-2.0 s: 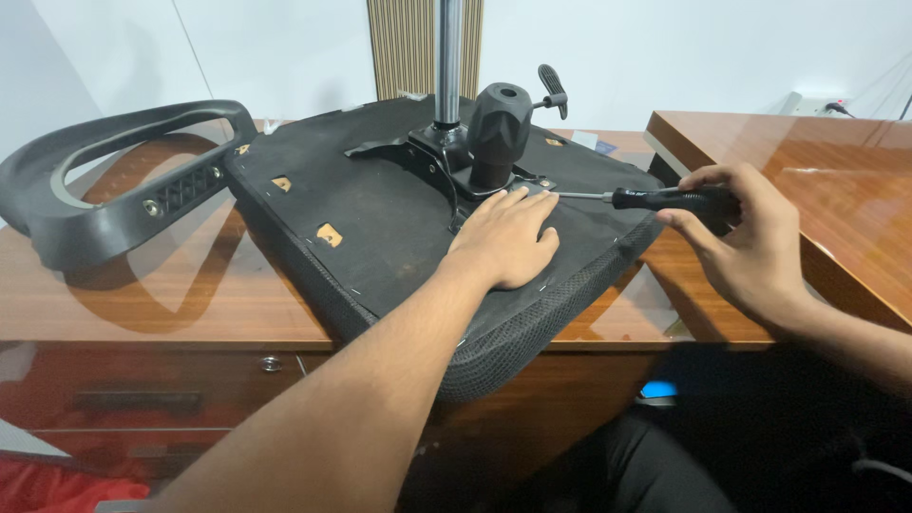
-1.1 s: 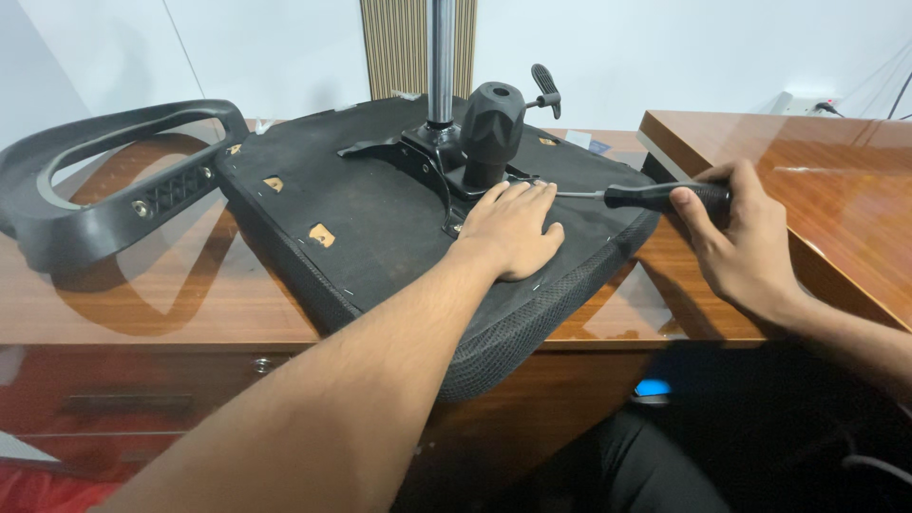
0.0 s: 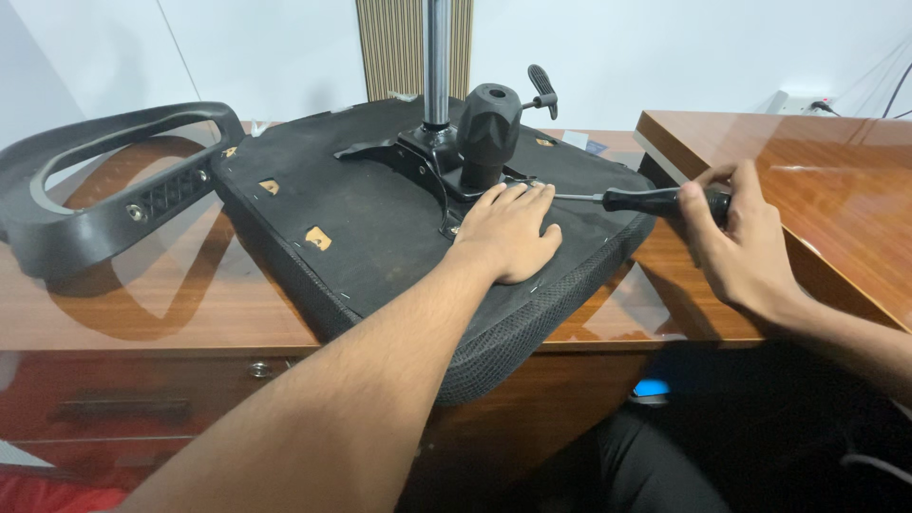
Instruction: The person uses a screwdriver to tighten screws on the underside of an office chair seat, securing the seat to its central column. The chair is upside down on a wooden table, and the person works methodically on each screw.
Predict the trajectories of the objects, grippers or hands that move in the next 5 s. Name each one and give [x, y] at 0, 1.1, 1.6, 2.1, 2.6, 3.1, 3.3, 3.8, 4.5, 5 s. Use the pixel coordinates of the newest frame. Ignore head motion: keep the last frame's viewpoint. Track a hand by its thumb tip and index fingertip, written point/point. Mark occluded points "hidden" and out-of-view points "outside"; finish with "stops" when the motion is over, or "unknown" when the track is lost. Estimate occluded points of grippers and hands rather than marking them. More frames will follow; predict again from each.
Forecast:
right hand: [686, 190]/[704, 197] [671, 209]/[694, 181] [658, 211]/[685, 197] [670, 214]/[693, 184] [659, 207]/[671, 197] [668, 215]/[690, 181] [666, 209]/[672, 194] [689, 180]/[690, 193] [677, 187]/[698, 175] [684, 217]/[706, 176]

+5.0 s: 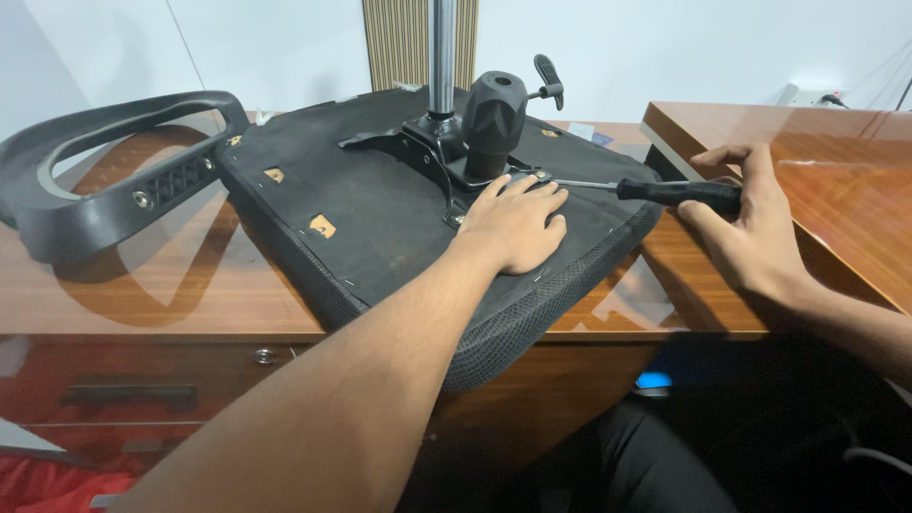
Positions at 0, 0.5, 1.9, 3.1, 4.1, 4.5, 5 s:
right hand: [692, 210]/[716, 168] [696, 175]/[700, 177] [698, 168]/[700, 172] [716, 174]/[704, 188] [712, 167]/[715, 151] [699, 193]/[706, 161] [708, 182]/[711, 157]

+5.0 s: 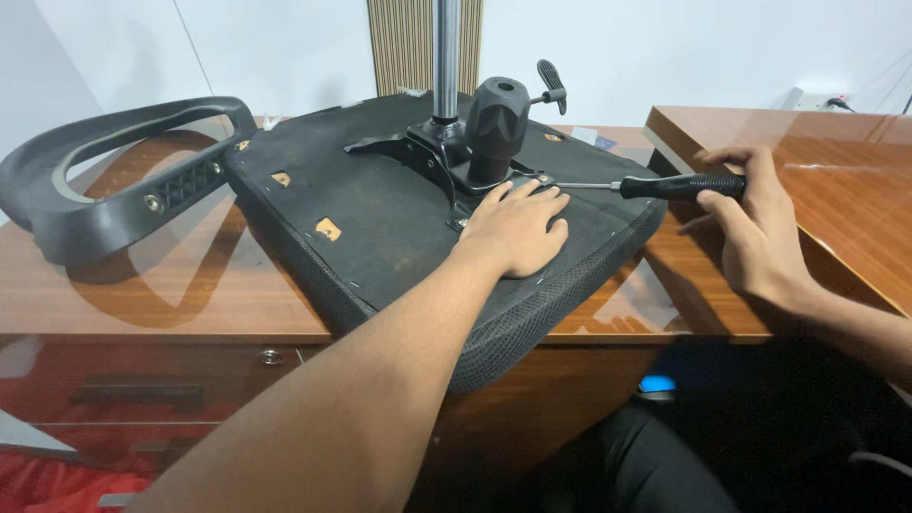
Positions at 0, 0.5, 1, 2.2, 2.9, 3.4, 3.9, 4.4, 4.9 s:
black-handled screwdriver: [651, 187] [659, 185] [660, 188] [567, 228] [558, 239] [552, 266] [541, 270] [604, 199] [601, 178]
left hand: [562, 224]/[561, 195] [628, 241]/[573, 199] [566, 306]/[587, 213] [437, 217]/[388, 188] [436, 216]/[395, 178] [419, 220]/[398, 167] [403, 219]/[388, 168] [443, 211]/[404, 173] [460, 209]/[408, 162]
right hand: [712, 187]/[715, 162] [725, 155]/[710, 180] [692, 188]/[705, 185] [507, 201]/[496, 182] [503, 214]/[497, 195] [499, 232]/[499, 213] [487, 233]/[490, 221] [631, 132]/[631, 141] [657, 133]/[638, 157]

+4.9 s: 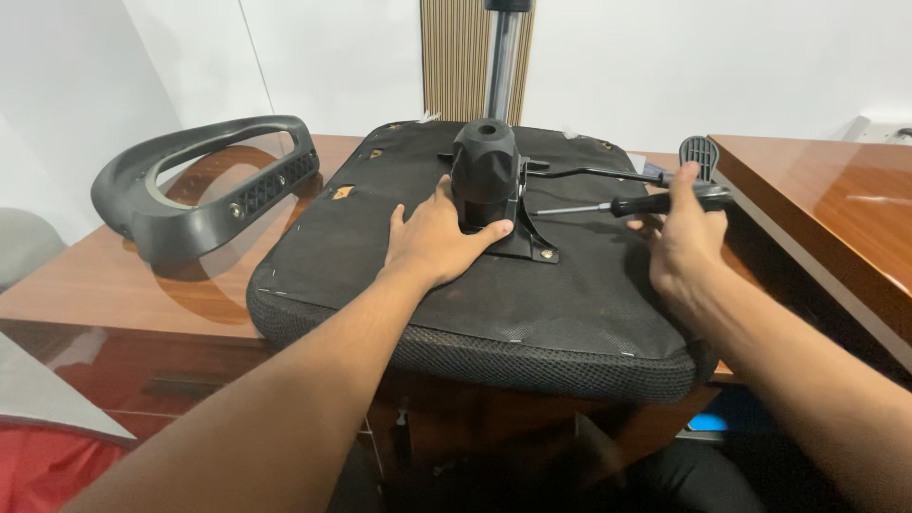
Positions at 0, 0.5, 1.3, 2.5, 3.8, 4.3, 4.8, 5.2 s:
black-handled screwdriver: [638, 205] [622, 206] stops
right hand: [694, 163]/[675, 186] [662, 191]/[692, 192] [677, 181]/[684, 190] [662, 187]/[685, 185] [667, 195]/[691, 186] [681, 179]/[671, 182] [664, 179]/[677, 185] [668, 202]/[686, 183]

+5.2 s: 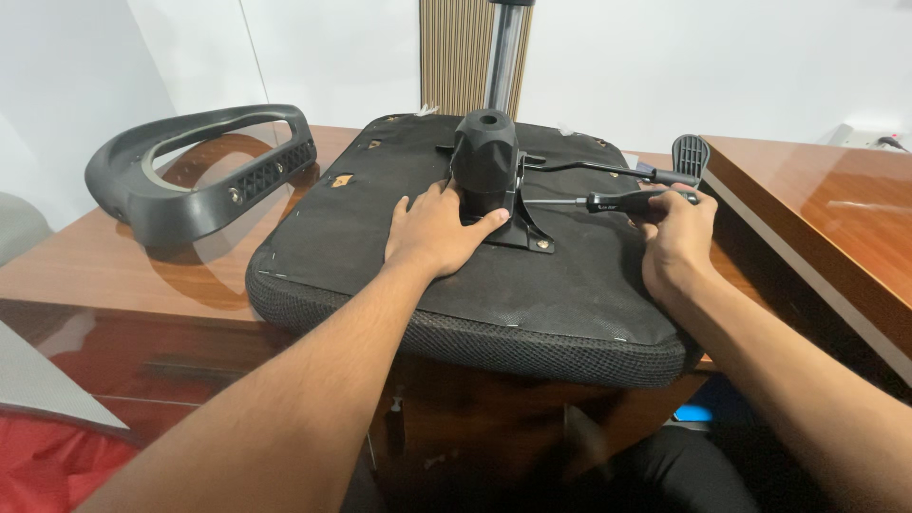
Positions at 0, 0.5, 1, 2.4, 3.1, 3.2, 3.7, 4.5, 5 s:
right hand: [661, 202]/[679, 184] [659, 181]/[674, 188] [666, 182]/[672, 183] [662, 197]/[689, 182] [664, 200]/[678, 182] [664, 194]/[676, 182] stops

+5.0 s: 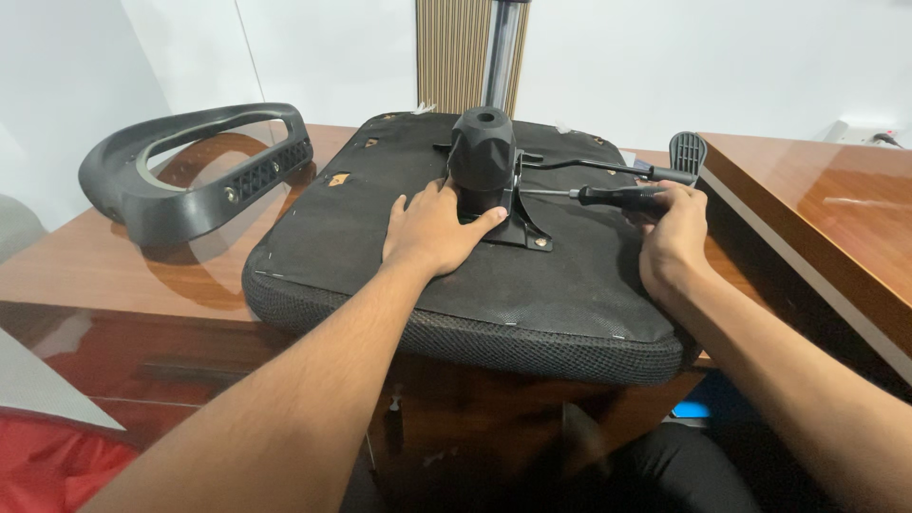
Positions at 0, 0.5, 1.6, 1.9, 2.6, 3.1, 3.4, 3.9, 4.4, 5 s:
black-handled screwdriver: [603, 197] [604, 195] [603, 196] [602, 194] [602, 192] [610, 194] [639, 198] [648, 209] [726, 205] [767, 173]
left hand: [504, 214]/[464, 190] [505, 213]/[467, 187] [504, 214]/[467, 190] [505, 213]/[467, 185] [506, 215]/[467, 190] [506, 214]/[469, 189] [507, 215]/[427, 135] [514, 220]/[528, 142] [558, 263]/[559, 217] [572, 243]/[562, 238]
right hand: [667, 194]/[664, 182] [664, 183]/[663, 188] [664, 195]/[671, 183] [666, 179]/[653, 191] [662, 183]/[654, 191] [677, 174]/[667, 190] [677, 176]/[697, 197] [695, 184]/[692, 198] [741, 190]/[772, 206] [796, 143]/[819, 145]

